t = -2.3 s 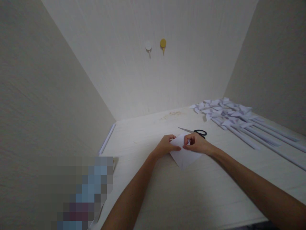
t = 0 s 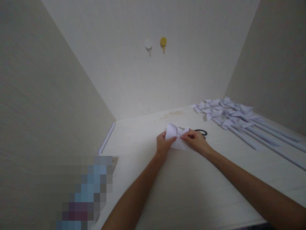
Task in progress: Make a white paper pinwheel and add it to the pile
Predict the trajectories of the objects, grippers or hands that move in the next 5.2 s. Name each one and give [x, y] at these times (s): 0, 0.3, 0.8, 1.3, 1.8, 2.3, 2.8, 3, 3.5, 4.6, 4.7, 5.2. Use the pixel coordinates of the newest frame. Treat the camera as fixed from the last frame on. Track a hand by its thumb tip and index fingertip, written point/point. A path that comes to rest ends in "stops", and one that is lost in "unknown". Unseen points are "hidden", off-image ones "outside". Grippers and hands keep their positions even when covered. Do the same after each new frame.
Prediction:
white paper pinwheel: [177, 137] [178, 137] [180, 139] [182, 145] [183, 150] [178, 139] [173, 134] [174, 134] [177, 135] [178, 136] [178, 136] [182, 145]
left hand: [177, 137]/[175, 134] [178, 138]/[176, 134] [180, 139]/[177, 135] [180, 144]/[177, 135] [181, 149]/[179, 137] [176, 139]/[171, 131] [171, 133]/[164, 129] [172, 134]/[166, 129] [177, 135]/[170, 130] [179, 137]/[172, 131] [179, 137]/[172, 131] [181, 142]/[172, 129]
right hand: [180, 137]/[180, 139] [180, 136]/[182, 140] [181, 137]/[185, 138] [182, 142]/[186, 141] [185, 148]/[188, 147] [186, 133]/[184, 123] [183, 141]/[180, 139] [182, 139]/[182, 139] [180, 136]/[181, 139] [181, 136]/[183, 138] [181, 136]/[183, 138] [182, 144]/[187, 145]

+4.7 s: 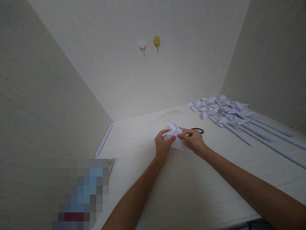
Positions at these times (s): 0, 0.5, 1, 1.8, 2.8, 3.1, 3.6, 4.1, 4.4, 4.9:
white paper pinwheel: [175, 135] [179, 144] [179, 148] [173, 136] [174, 135] [174, 134] [175, 135] [176, 136] [177, 138] [179, 145]
left hand: [176, 137]/[169, 131] [178, 142]/[169, 128] [179, 147]/[168, 129] [170, 135]/[159, 128] [173, 135]/[163, 128] [174, 136]/[163, 128] [174, 136]/[163, 127] [176, 136]/[165, 128] [176, 137]/[170, 130] [179, 145]/[174, 133]
right hand: [178, 136]/[180, 138] [179, 143]/[184, 144] [180, 145]/[184, 146] [184, 131]/[181, 126] [176, 136]/[178, 140] [177, 135]/[178, 139] [177, 135]/[179, 139] [178, 135]/[184, 132] [179, 139]/[183, 130] [181, 144]/[181, 133]

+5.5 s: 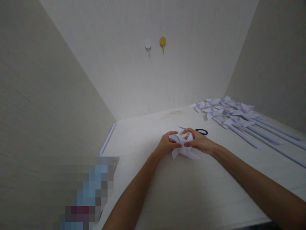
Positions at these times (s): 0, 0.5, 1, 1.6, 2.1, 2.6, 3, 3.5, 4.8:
white paper pinwheel: [183, 146] [179, 142] [173, 161] [167, 170] [172, 173] [171, 155] [170, 143] [168, 132] [171, 132]
small thin pin: [136, 142] [136, 142] [136, 142] [136, 142] [136, 142] [143, 142] [169, 124] [183, 126] [177, 137]
left hand: [183, 147]/[178, 134] [177, 143]/[175, 131] [169, 159]/[179, 144] [166, 168]/[178, 154] [172, 168]/[180, 155] unknown
right hand: [184, 146]/[184, 134] [189, 131]/[186, 132] [167, 140]/[170, 139] [134, 146]/[130, 143] [136, 145]/[133, 143] [141, 141]/[142, 143] [167, 125]/[168, 124] [185, 126]/[186, 124] [177, 136]/[179, 140]

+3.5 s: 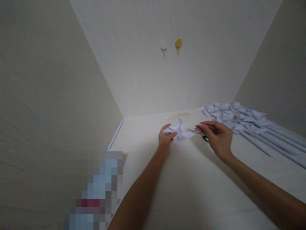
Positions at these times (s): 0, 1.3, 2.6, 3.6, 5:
white paper pinwheel: [179, 132] [183, 132] stops
small thin pin: [196, 127] [187, 137] stops
left hand: [178, 133]/[170, 125] [183, 134]/[174, 126] [185, 135]/[177, 127] stops
right hand: [200, 126]/[200, 125] [189, 136]/[191, 140] stops

